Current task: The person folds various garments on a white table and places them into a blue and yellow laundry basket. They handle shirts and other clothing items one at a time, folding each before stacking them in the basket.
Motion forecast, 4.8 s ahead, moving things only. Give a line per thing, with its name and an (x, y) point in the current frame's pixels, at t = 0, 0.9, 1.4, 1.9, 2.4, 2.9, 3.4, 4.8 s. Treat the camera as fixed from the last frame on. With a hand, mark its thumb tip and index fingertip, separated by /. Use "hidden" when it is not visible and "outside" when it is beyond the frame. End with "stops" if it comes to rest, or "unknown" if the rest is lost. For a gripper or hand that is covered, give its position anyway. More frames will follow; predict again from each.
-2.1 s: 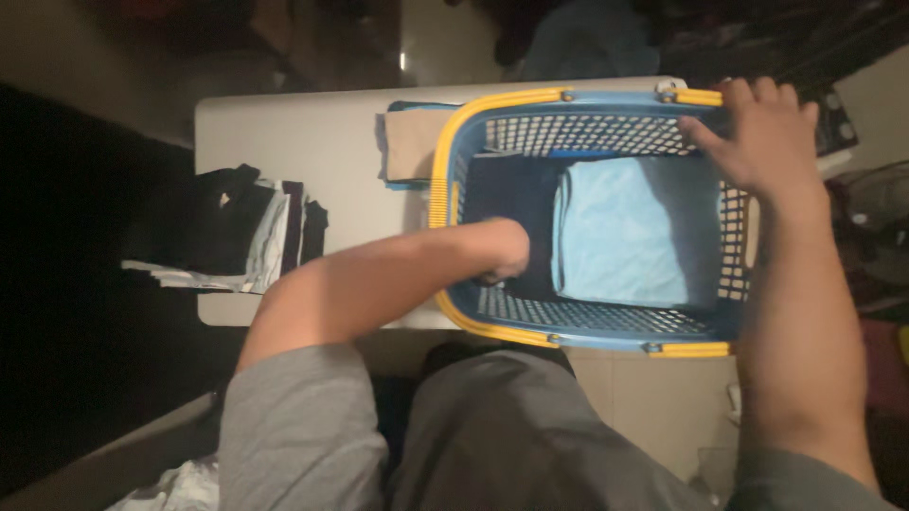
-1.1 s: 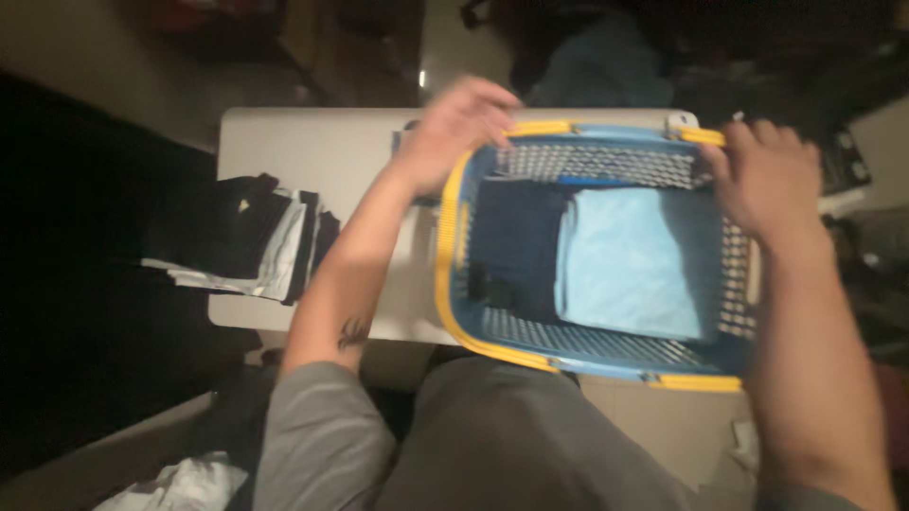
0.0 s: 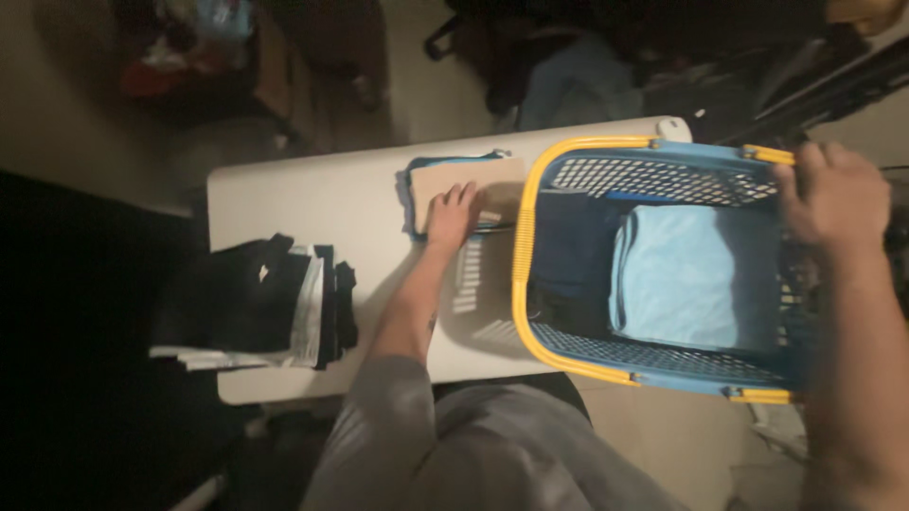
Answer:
beige folded garment: (472, 192) (605, 130) (840, 248) (751, 280) (758, 289) (731, 286) (736, 275) (746, 275)
turquoise folded garment: hidden hidden (504, 208) (504, 208) (504, 208) (504, 208) (504, 208) (478, 196)
left hand: (473, 211)/(477, 189) (537, 104)/(557, 104) (758, 203)/(782, 210) (712, 246)/(711, 234) (738, 335)/(748, 265) (735, 340)/(737, 273) (747, 300)/(747, 243) (465, 202)/(447, 191)
right hand: (783, 172)/(811, 172) (767, 176)/(803, 137) (887, 168)/(890, 127) (855, 142)/(875, 126) (846, 147)/(861, 134) (775, 176)/(796, 176) (772, 172)/(809, 169) (781, 178)/(830, 174)

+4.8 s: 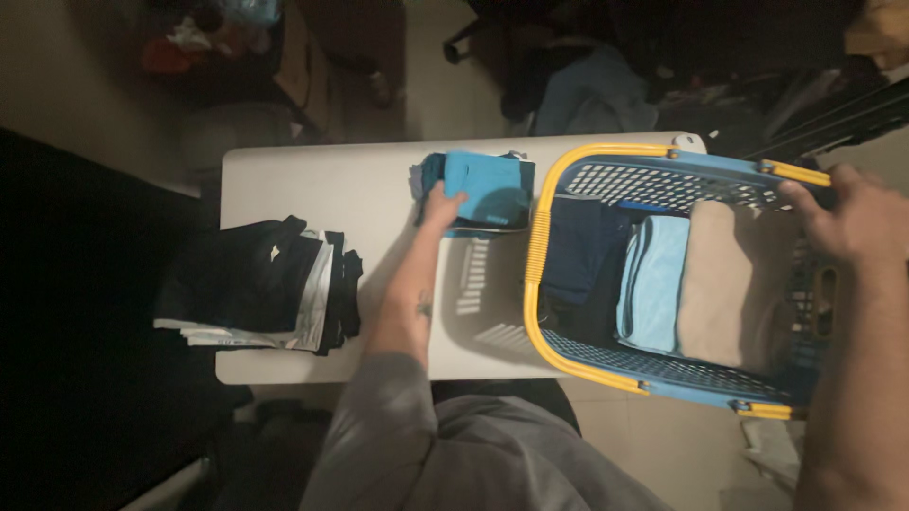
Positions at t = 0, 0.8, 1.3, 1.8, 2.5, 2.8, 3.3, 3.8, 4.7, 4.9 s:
turquoise folded garment: (483, 189) (719, 247) (595, 277) (593, 262) stops
left hand: (469, 194)/(453, 182) (664, 229)/(706, 191) (613, 225)/(614, 218) (619, 268)/(634, 246) (450, 195)/(435, 183) (452, 192)/(437, 184) (460, 178)/(450, 174) (464, 165)/(438, 152) (454, 196)/(433, 202) (449, 204)/(438, 217)
right hand: (786, 192)/(835, 191) (790, 195)/(841, 204) (793, 196)/(840, 193) (798, 189)/(843, 192) (800, 183)/(845, 183) (805, 190)/(848, 193) (790, 192)/(845, 202) (796, 192)/(848, 203) (803, 198)/(850, 198) (807, 197)/(853, 201)

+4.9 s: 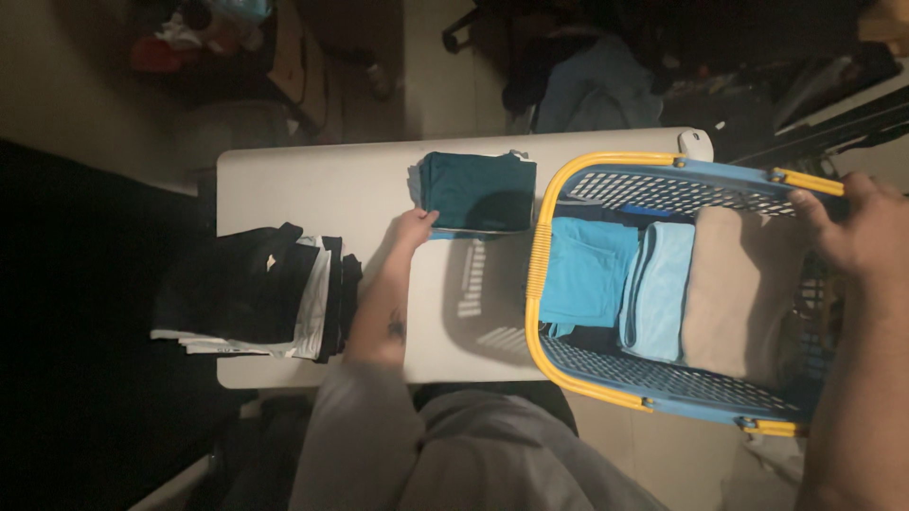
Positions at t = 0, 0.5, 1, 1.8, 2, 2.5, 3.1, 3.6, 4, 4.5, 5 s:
dark teal folded garment: (479, 192) (480, 189) (487, 182) (742, 259) (785, 297) (717, 294) (721, 304) (708, 299) (710, 298) (719, 293) (719, 293)
left hand: (441, 208)/(430, 221) (441, 187)/(444, 186) (471, 167)/(464, 162) (733, 227)/(731, 207) (817, 271)/(795, 255) (753, 247)/(739, 215) (747, 375)/(786, 291) (726, 374)/(775, 293) (748, 355)/(771, 272) (595, 164)/(598, 151) (423, 214)/(414, 203)
right hand: (803, 206)/(849, 210) (796, 201)/(847, 204) (778, 199)/(827, 202) (795, 188)/(837, 182) (811, 178)/(835, 184) (885, 154)/(850, 176) (873, 157)/(857, 174) (835, 159)/(838, 173) (829, 168)/(838, 177) (774, 194)/(815, 189) (783, 194)/(835, 198)

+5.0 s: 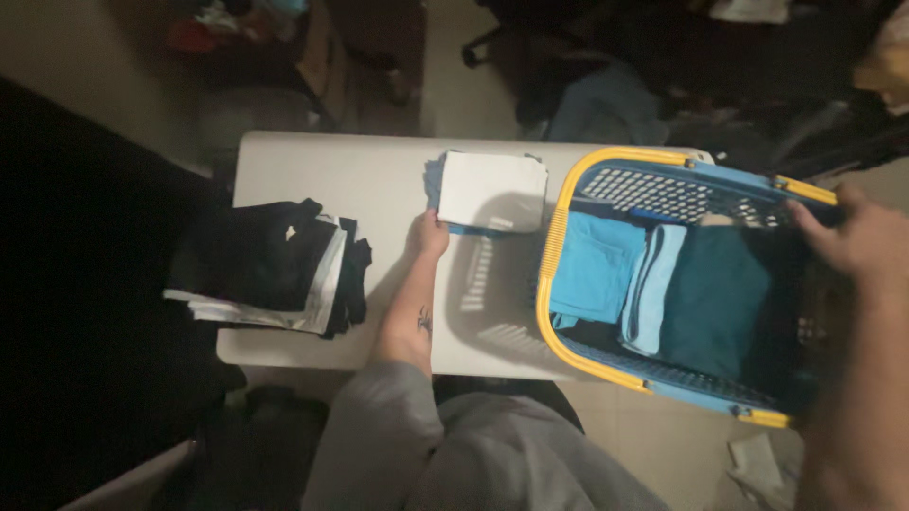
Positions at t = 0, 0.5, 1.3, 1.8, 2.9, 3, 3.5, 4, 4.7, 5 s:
white folded garment: (491, 192) (497, 192) (522, 134) (743, 272) (622, 269) (625, 268) (604, 260) (613, 272) stops
left hand: (445, 213)/(438, 202) (462, 197)/(460, 196) (475, 130)/(485, 105) (686, 195)/(713, 177) (637, 203)/(648, 194) (641, 210)/(653, 195) (578, 299)/(569, 297) (640, 279)/(650, 212) (641, 268)/(639, 217) (663, 283)/(676, 234)
right hand: (793, 215)/(843, 222) (784, 220)/(838, 223) (791, 223)/(838, 226) (798, 217)/(838, 209) (805, 215)/(843, 211) (806, 214)/(845, 211) (805, 208)/(842, 208) (806, 211)/(840, 212) (812, 205)/(840, 207) (813, 205)/(845, 205)

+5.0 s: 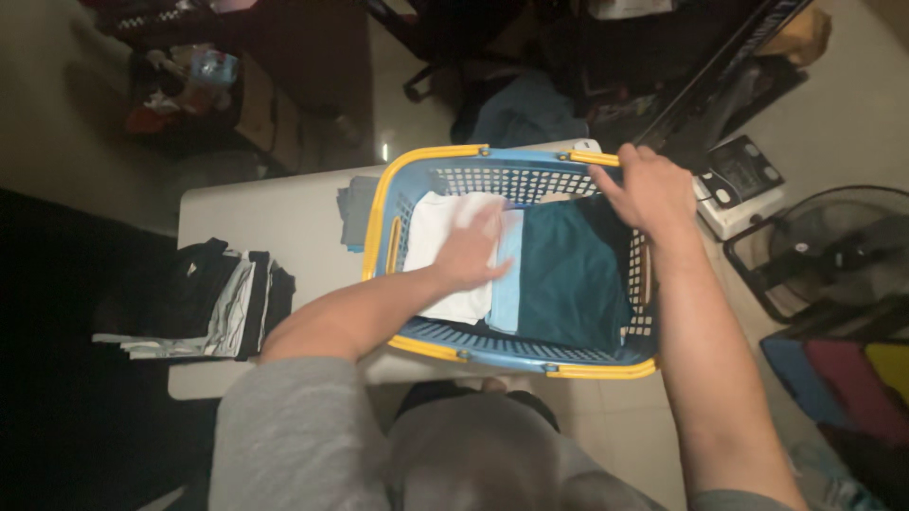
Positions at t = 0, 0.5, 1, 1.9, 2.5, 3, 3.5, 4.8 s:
gray folded garment: (358, 212) (358, 212) (358, 212) (374, 203) (378, 210) (360, 201) (280, 129) (479, 271)
left hand: (509, 264)/(513, 216) (484, 290)/(531, 241) (342, 231)/(334, 211) (366, 215)/(365, 216) (366, 202)/(372, 207) (358, 202)/(375, 196) (243, 119)/(279, 93) (482, 215)/(488, 206)
right hand: (591, 169)/(627, 164) (587, 171)/(625, 169) (640, 178)/(675, 184) (641, 193)/(679, 208) (611, 195)/(662, 205) (607, 192)/(656, 199) (610, 190)/(655, 193) (619, 166)/(649, 176)

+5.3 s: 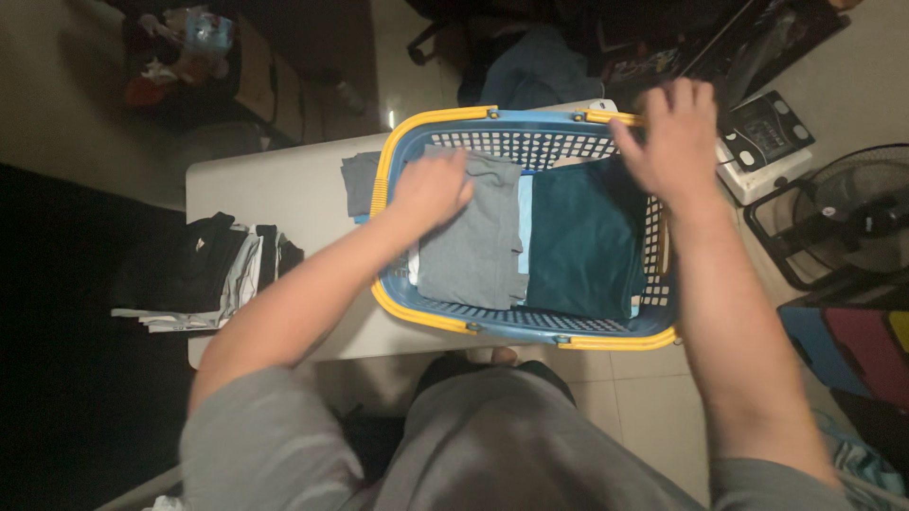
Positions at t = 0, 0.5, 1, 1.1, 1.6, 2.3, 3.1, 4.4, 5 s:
slate blue folded garment: (361, 183) (361, 183) (361, 183) (361, 183) (361, 183) (361, 183) (397, 188) stops
left hand: (463, 191)/(457, 172) (436, 269)/(434, 235) (425, 248)/(426, 244) (428, 250)/(428, 250) (441, 291)/(446, 281) (333, 173)/(339, 169) (376, 213)/(367, 212) (380, 188)/(373, 187) (386, 198)/(375, 194)
right hand: (610, 127)/(635, 116) (471, 208)/(455, 182) (471, 208)/(458, 174) (471, 208)/(458, 174) (443, 240)/(437, 182) (436, 251)/(441, 181) (447, 243)/(446, 197) stops

